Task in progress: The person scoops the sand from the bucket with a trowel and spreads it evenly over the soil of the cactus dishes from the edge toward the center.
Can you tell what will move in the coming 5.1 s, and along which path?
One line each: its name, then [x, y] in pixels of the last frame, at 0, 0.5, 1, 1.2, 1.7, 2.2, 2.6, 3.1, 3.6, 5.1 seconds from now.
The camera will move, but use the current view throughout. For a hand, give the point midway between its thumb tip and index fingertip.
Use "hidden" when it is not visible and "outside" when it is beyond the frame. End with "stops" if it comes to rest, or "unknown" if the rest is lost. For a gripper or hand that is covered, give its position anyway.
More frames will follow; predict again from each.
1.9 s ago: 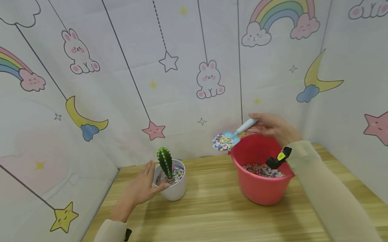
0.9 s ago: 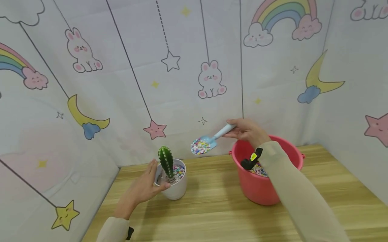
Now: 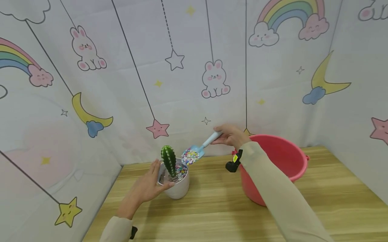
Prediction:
right hand: [211, 129] [205, 133] [204, 133] [203, 132] [204, 131] [206, 130] [206, 129] [205, 128] [205, 128] [202, 128]

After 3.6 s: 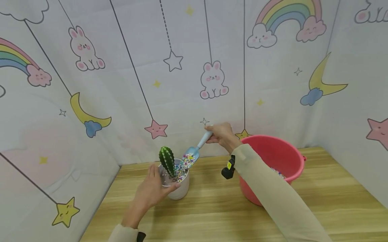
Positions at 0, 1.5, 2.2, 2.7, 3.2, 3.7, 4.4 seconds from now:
light blue plastic trowel: [197, 149] [197, 149] [194, 149] [194, 149] [198, 145] [213, 137] [256, 123]
left hand: [165, 173] [168, 171] [167, 173] [167, 173] [167, 172] [151, 157] [204, 149]
right hand: [204, 128] [200, 128] [196, 128] [193, 127] [199, 122] [220, 111] [265, 96]

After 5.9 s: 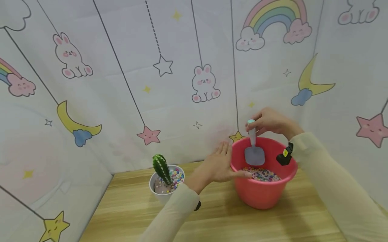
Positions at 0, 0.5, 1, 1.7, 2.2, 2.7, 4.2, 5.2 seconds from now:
light blue plastic trowel: [253, 147] [258, 158] [258, 164] [258, 166] [255, 167] [255, 168] [263, 144] [264, 139]
right hand: [242, 128] [243, 144] [240, 148] [240, 147] [242, 146] [241, 147] [267, 124] [271, 120]

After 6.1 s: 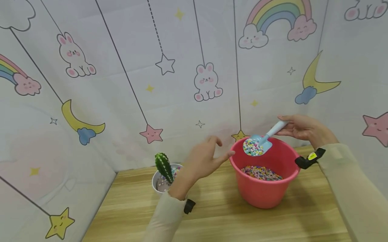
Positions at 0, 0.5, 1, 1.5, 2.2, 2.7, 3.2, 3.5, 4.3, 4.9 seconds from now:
light blue plastic trowel: [265, 138] [265, 138] [264, 137] [260, 135] [243, 136] [228, 137] [211, 143] [203, 147] [195, 155] [195, 156]
left hand: [223, 149] [174, 140] [150, 155] [156, 174] [162, 174] [163, 175] stops
right hand: [271, 119] [271, 119] [270, 118] [265, 116] [249, 116] [235, 118] [219, 123] [211, 126] [203, 134] [201, 135]

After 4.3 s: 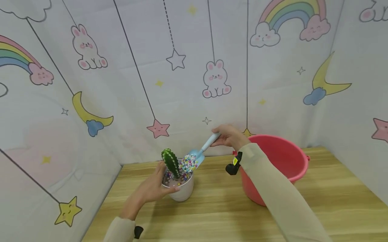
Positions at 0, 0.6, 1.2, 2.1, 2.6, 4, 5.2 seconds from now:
white pot with cactus: [178, 179] [180, 179] [180, 179] [182, 179] [184, 180] stops
left hand: [172, 171] [171, 172] [171, 172] [175, 173] [176, 173] [178, 174] [180, 176]

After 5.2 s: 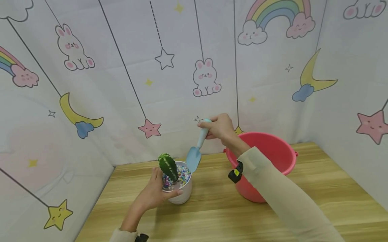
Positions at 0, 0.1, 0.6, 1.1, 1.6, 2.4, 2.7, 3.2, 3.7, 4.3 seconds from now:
light blue plastic trowel: [198, 148] [198, 148] [202, 145] [217, 132] [241, 127] [254, 128] [255, 135] [251, 149] [257, 156] [252, 158]
left hand: [171, 176] [171, 176] [161, 163] [158, 153] [202, 147] [234, 151] [236, 151] stops
right hand: [197, 125] [197, 125] [205, 120] [224, 107] [246, 99] [252, 103] [249, 112] [238, 134] [244, 140] [241, 141]

